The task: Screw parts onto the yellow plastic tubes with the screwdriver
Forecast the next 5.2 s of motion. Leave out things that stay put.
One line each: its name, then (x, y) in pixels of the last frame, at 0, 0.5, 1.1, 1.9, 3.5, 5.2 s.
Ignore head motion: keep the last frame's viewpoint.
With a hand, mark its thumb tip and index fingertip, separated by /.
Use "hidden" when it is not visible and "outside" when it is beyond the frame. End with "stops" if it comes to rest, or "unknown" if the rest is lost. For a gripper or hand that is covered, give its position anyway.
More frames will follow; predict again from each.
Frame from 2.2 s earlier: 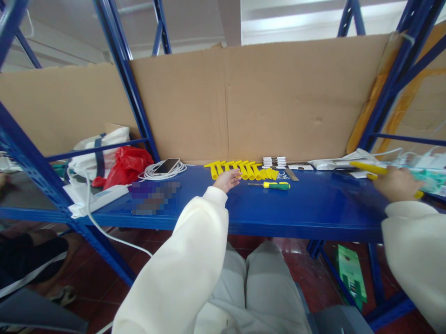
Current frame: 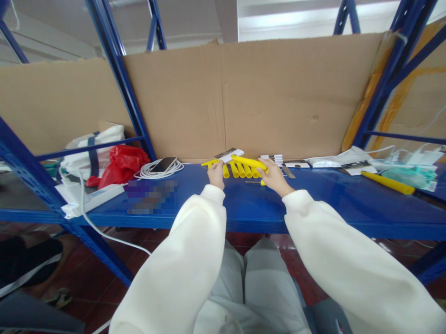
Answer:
yellow plastic T-shaped scraper: (247, 161) (249, 163) (246, 172) (244, 172) hidden (234, 177)
black and white cardboard sleeve: (230, 155) (234, 155) (239, 162) (239, 163) (247, 168) (291, 163)
left hand: (223, 161)/(223, 162) (232, 159)/(231, 159) (235, 159)/(237, 162) (223, 153)/(228, 158) unknown
right hand: (257, 167)/(253, 159) (255, 168)/(252, 159) (254, 162)/(251, 158) (250, 166)/(255, 171) (257, 158)/(262, 166) (296, 164)/(292, 162)

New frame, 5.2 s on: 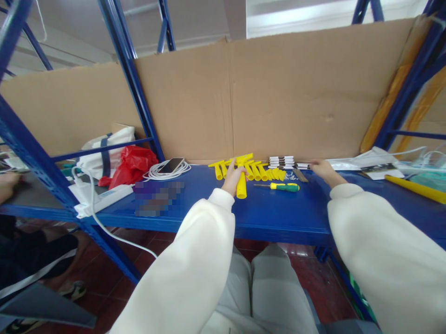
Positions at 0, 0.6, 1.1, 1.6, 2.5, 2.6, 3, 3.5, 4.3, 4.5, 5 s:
yellow plastic T-shaped scraper: (242, 179) (242, 186) stops
green and yellow screwdriver: (279, 186) (278, 186) (278, 175) (277, 175) (276, 175) stops
left hand: (246, 169)/(239, 157) (251, 176)/(249, 175) (250, 179)/(248, 181) stops
right hand: (309, 166)/(304, 164) (280, 191)/(282, 186) (281, 178)/(279, 174) (279, 178)/(277, 174) (282, 178)/(278, 172) (282, 178)/(279, 173) (283, 180)/(281, 173) stops

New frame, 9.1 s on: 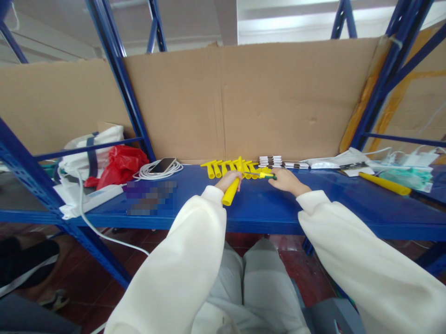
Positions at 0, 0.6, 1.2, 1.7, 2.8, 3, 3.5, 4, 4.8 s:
yellow plastic T-shaped scraper: (234, 186) (234, 186) (234, 185) (235, 185) (236, 191) (236, 191) (236, 190) (235, 190) (257, 180)
green and yellow screwdriver: (263, 175) (264, 176) (265, 176) (263, 183) stops
left hand: (241, 178)/(241, 178) (241, 179)/(241, 178) (242, 179)/(241, 177) (242, 178)/(241, 175) (250, 185)/(247, 185) (250, 186)/(247, 185) (249, 184)/(246, 182) (247, 184)/(246, 180) (265, 173)/(265, 173)
right hand: (270, 179)/(269, 176) (271, 180)/(270, 176) (271, 181)/(270, 175) (267, 186)/(265, 182) (258, 177)/(256, 179) (258, 177)/(256, 180) (261, 174)/(258, 176) (287, 177)/(284, 179) (286, 172)/(283, 173)

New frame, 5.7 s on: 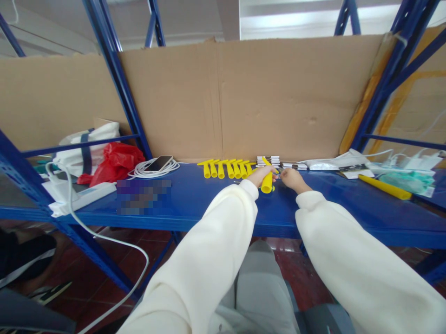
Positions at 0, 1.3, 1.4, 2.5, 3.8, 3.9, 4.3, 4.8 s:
yellow plastic T-shaped scraper: (268, 178) (231, 187) stops
green and yellow screwdriver: (261, 187) (261, 187) (261, 187) (257, 182) (259, 169) stops
left hand: (276, 171)/(277, 170) (239, 176)/(236, 163) (238, 176)/(235, 163) (239, 177)/(237, 164) stops
right hand: (282, 176)/(278, 177) (279, 178)/(271, 176) (277, 175)/(271, 176) (265, 183)/(263, 179) (268, 174)/(266, 169) stops

